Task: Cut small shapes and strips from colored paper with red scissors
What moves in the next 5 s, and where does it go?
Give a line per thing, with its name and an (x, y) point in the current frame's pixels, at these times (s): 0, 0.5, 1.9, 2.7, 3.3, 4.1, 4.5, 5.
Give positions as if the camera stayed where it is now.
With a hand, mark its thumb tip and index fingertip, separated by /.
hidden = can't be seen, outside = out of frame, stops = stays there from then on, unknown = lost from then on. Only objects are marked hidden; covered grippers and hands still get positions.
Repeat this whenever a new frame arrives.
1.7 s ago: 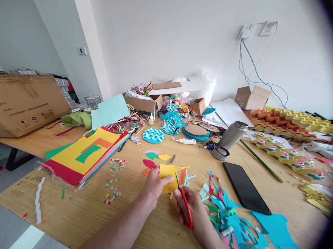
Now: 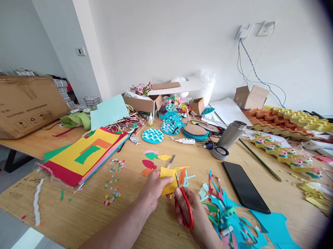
red-handled scissors: (183, 197) (185, 196) (193, 191) (194, 190) (225, 180) stops
small yellow paper piece: (169, 179) (169, 180) (162, 174) (171, 180) (206, 164) stops
left hand: (176, 178)/(175, 179) (177, 180)/(175, 180) (168, 170)/(167, 171) (175, 174)/(175, 174) (166, 165)/(164, 166) (165, 167)/(165, 164) (162, 180)/(162, 182) (162, 179)/(165, 181)
right hand: (174, 185)/(175, 200) (177, 185)/(175, 202) (192, 179)/(186, 195) (181, 186)/(186, 187) (215, 168)/(221, 173) stops

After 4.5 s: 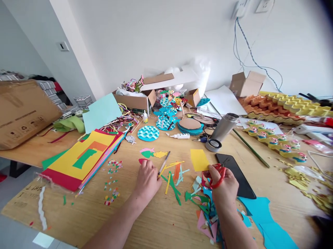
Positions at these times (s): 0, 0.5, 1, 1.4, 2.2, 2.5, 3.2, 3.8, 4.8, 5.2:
thin yellow paper strip: (168, 184) (168, 184) (168, 184) (170, 182) (169, 181) (169, 181) (172, 177) (173, 173) (180, 165) (179, 161)
left hand: (158, 178)/(158, 179) (157, 177)/(161, 179) (169, 169)/(172, 171) (169, 190)/(167, 189) (163, 188)/(166, 189) (161, 184)/(165, 188) (169, 182)/(170, 180) (166, 178)/(170, 178) (174, 168)/(173, 167) (172, 163)/(173, 165)

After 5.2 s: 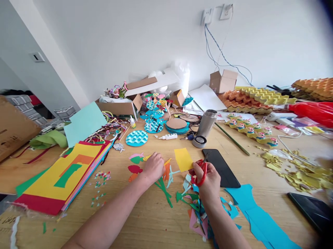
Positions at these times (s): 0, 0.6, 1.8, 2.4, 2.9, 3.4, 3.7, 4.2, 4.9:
red-handled scissors: (202, 171) (202, 171) (204, 170) (186, 178) (187, 176) (191, 187) (179, 175) (171, 186) (163, 194)
small yellow paper piece: (183, 159) (183, 159) (185, 158) (166, 170) (143, 167) (144, 169) (149, 171) (154, 176) (144, 169)
thin yellow paper strip: (168, 160) (166, 158) (163, 167) stops
left hand: (161, 165)/(163, 167) (161, 164)/(163, 166) (156, 173)/(164, 166) (168, 171)/(172, 174) (149, 171)/(148, 168) (149, 172)/(150, 171) (153, 175)/(153, 174) (158, 179)/(161, 179) (149, 171)/(151, 171)
right hand: (192, 161)/(196, 164) (193, 161)/(197, 165) (194, 162)/(197, 165) (175, 172)/(182, 173) (174, 171)/(178, 173) (178, 188)/(185, 189) (167, 171)/(171, 173) (158, 186)/(168, 181) (152, 189)/(161, 198)

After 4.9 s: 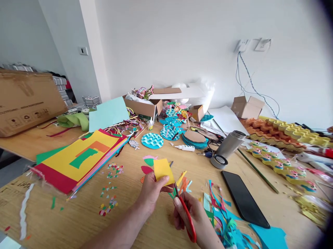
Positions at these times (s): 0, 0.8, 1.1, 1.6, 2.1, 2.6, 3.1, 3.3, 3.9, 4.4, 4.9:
small yellow paper piece: (164, 172) (165, 173) (165, 173) (165, 173) (165, 173) (165, 173) (166, 174) (166, 174) (167, 175) (168, 178) (168, 178)
left hand: (171, 176)/(171, 177) (175, 180)/(175, 181) stops

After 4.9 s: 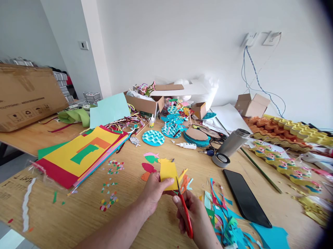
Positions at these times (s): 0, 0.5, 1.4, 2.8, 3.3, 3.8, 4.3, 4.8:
small yellow paper piece: (169, 176) (169, 177) (170, 179) (171, 181) (171, 182) (171, 182) stops
left hand: (176, 179)/(177, 180) (176, 179)/(177, 181) (177, 180)/(178, 183) (176, 180)/(176, 184) (177, 181)/(177, 184) (177, 183)/(179, 185) (178, 184)/(177, 187) (179, 185)/(178, 189)

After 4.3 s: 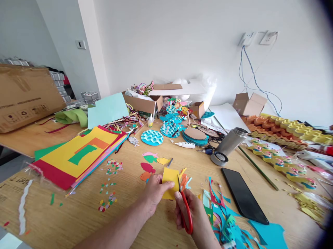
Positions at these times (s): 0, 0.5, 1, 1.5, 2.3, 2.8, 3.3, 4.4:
red-handled scissors: (184, 199) (184, 198) (185, 198) (185, 197) (213, 192) (204, 181) (185, 162) (184, 165)
small yellow paper piece: (171, 183) (171, 183) (172, 184) (172, 185) (161, 172) (153, 167) (150, 164) (153, 166)
thin yellow paper strip: hidden hidden hidden hidden (181, 164) (181, 164) (181, 171) hidden
left hand: (177, 183)/(176, 186) (177, 184)/(176, 188) (178, 185)/(177, 189) (179, 186)/(179, 190) (165, 171)/(164, 172) (158, 165)/(156, 165) (153, 162)/(152, 162) (157, 163)/(155, 163)
right hand: (174, 189)/(177, 201) (175, 190)/(177, 201) (176, 189)/(178, 200) (175, 188)/(177, 197) (215, 177)/(207, 187) (196, 168)/(194, 177) (178, 155)/(179, 156) (175, 152)/(177, 163)

